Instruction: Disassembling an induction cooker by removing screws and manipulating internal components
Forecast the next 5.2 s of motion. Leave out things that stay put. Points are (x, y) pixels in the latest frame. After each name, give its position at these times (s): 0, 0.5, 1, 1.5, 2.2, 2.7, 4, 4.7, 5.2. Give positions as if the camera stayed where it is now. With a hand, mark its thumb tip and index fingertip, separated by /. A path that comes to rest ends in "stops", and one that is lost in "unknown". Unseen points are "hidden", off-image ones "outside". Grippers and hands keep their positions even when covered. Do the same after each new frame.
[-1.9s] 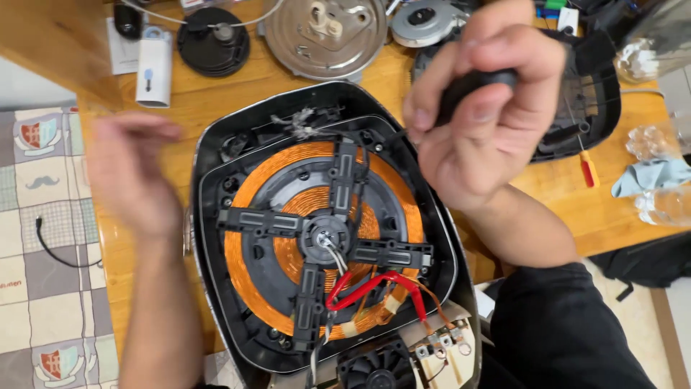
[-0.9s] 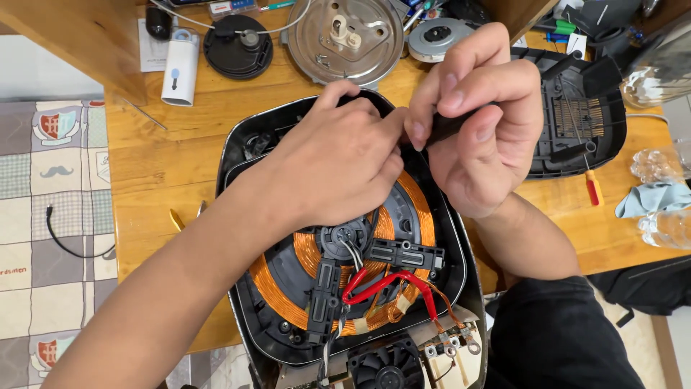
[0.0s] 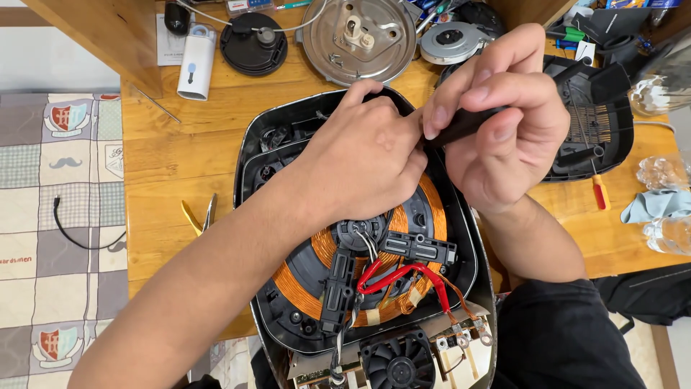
black-handled screwdriver: (461, 125) (465, 123) (469, 118) (472, 123) (470, 120) (473, 121) (469, 109) (472, 123) (470, 127)
left hand: (419, 148)/(426, 133) (423, 148)/(426, 135) (423, 145)/(428, 132) (423, 144)/(426, 135) (425, 145)/(428, 134) (426, 144)/(429, 132) (430, 139)/(426, 128) (435, 145)/(428, 127) (434, 150)/(426, 138)
right hand: (506, 116)/(474, 102) (511, 117)/(491, 104) (526, 106)/(501, 101) (540, 99)/(499, 103) (529, 111)/(496, 103) (537, 100)/(500, 99) (513, 95)/(491, 84) (534, 110)/(503, 107) (531, 127)/(496, 115)

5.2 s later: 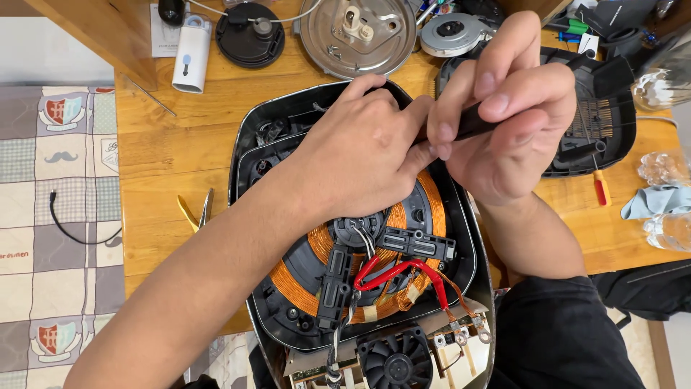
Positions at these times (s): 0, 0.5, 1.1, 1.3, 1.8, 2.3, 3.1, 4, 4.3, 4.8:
black-handled screwdriver: (471, 122) (483, 115) (477, 112) (474, 114) (471, 116) (471, 115) (470, 117) (467, 126) (469, 126) (470, 133)
left hand: (433, 146)/(426, 133) (436, 142)/(429, 122) (436, 140)/(432, 123) (437, 140)/(429, 126) (433, 142)/(429, 132) (437, 142)/(434, 118) (439, 140)/(432, 121) (434, 148)/(427, 131) (437, 151)/(426, 134) (413, 141)/(421, 134)
right hand: (535, 121)/(498, 110) (572, 95)/(517, 99) (542, 104)/(507, 98) (564, 87)/(509, 93) (520, 120)/(497, 104) (546, 95)/(501, 96) (534, 104)/(500, 102) (522, 134)/(500, 118) (529, 123)/(495, 108) (536, 122)/(496, 120)

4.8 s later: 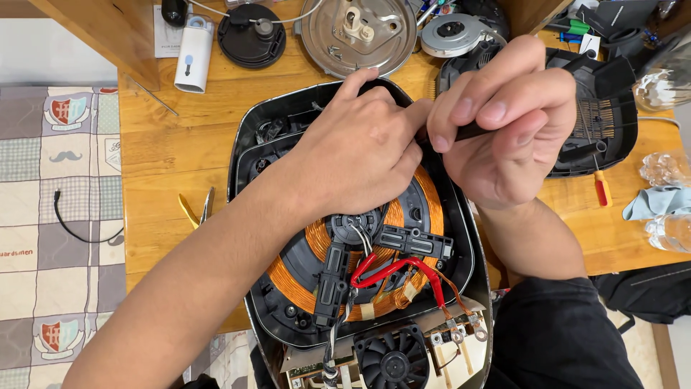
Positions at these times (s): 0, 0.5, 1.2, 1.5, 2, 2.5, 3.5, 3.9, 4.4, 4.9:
black-handled screwdriver: (466, 131) (461, 133) (460, 132) (457, 129) (459, 124) (456, 133) stops
left hand: (413, 140)/(421, 133) (416, 135)/(419, 147) (412, 144)/(414, 156) (413, 142)/(414, 157) (418, 141)/(408, 153) (420, 143)/(411, 150) (415, 140)/(415, 145) (416, 137)/(417, 144) (412, 157)/(412, 150) (423, 149)/(419, 134)
right hand: (531, 120)/(493, 119) (533, 115)/(483, 117) (516, 122)/(479, 114) (517, 126)/(483, 115) (513, 106)/(486, 105) (517, 126)/(475, 130) (503, 143)/(473, 137) (537, 125)/(490, 124) (427, 147)/(463, 122) (435, 124)/(478, 124)

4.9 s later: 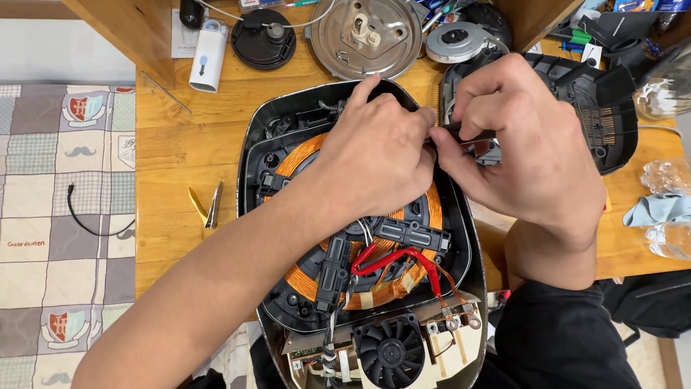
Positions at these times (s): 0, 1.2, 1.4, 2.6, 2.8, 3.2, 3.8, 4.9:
black-handled screwdriver: (456, 132) (456, 140) stops
right hand: (436, 124)/(475, 123) (439, 143)/(476, 150) (435, 144)/(475, 139) (441, 151)/(477, 144) (443, 151)/(472, 157) (441, 142)/(474, 140) (441, 154)/(474, 152) (442, 148)/(475, 148)

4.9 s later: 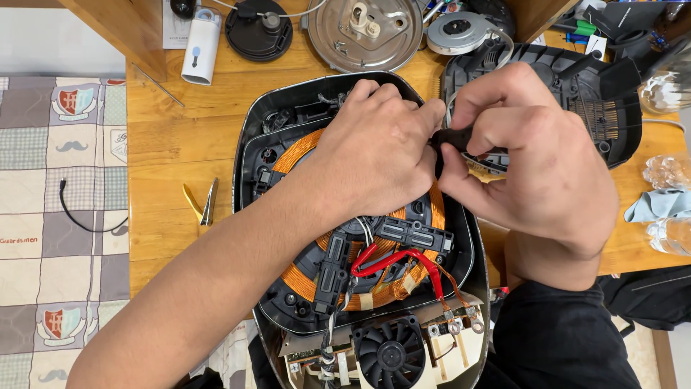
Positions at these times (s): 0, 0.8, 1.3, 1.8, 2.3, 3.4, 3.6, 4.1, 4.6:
left hand: (425, 148)/(425, 133) (423, 149)/(423, 137) (424, 149)/(424, 137) (419, 151)/(424, 136) (426, 137)/(424, 130) (426, 134)/(426, 128) (424, 133)/(429, 127) (418, 136)/(427, 121) (418, 138)/(425, 123)
right hand: (445, 144)/(480, 145) (447, 145)/(479, 143) (439, 135)/(479, 137) (434, 138)/(469, 145) (448, 127)/(484, 120) (449, 133)/(489, 134) (453, 128)/(484, 124) (439, 126)/(482, 122) (439, 132)/(484, 123)

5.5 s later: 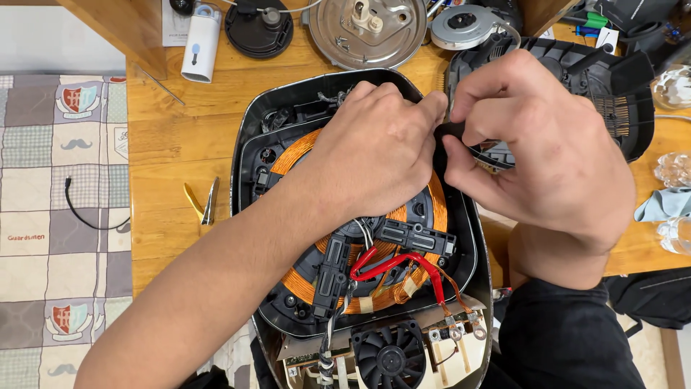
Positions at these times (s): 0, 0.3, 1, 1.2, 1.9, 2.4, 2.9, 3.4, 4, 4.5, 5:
black-handled screwdriver: (452, 132) (456, 131) (461, 131) (459, 128) (464, 125) (463, 129) (460, 134) (459, 136) (474, 128) (475, 130) (479, 118)
left hand: (424, 133)/(429, 121) (415, 142)/(430, 121) (421, 138)/(433, 118) (425, 132)/(431, 119) (421, 136)/(430, 120) (425, 132)/(426, 127) (427, 132)/(430, 123) (427, 131)/(432, 123) (431, 127)/(421, 133) (429, 127)/(415, 134) (431, 128)/(421, 126)
right hand: (445, 127)/(476, 126) (437, 132)/(480, 129) (445, 135)/(487, 127) (449, 131)/(484, 128) (440, 125)/(487, 115) (455, 127)/(490, 116) (453, 134)/(488, 129) (451, 137)/(487, 133) (456, 125)/(504, 128) (459, 129)/(506, 135) (458, 108)/(503, 108)

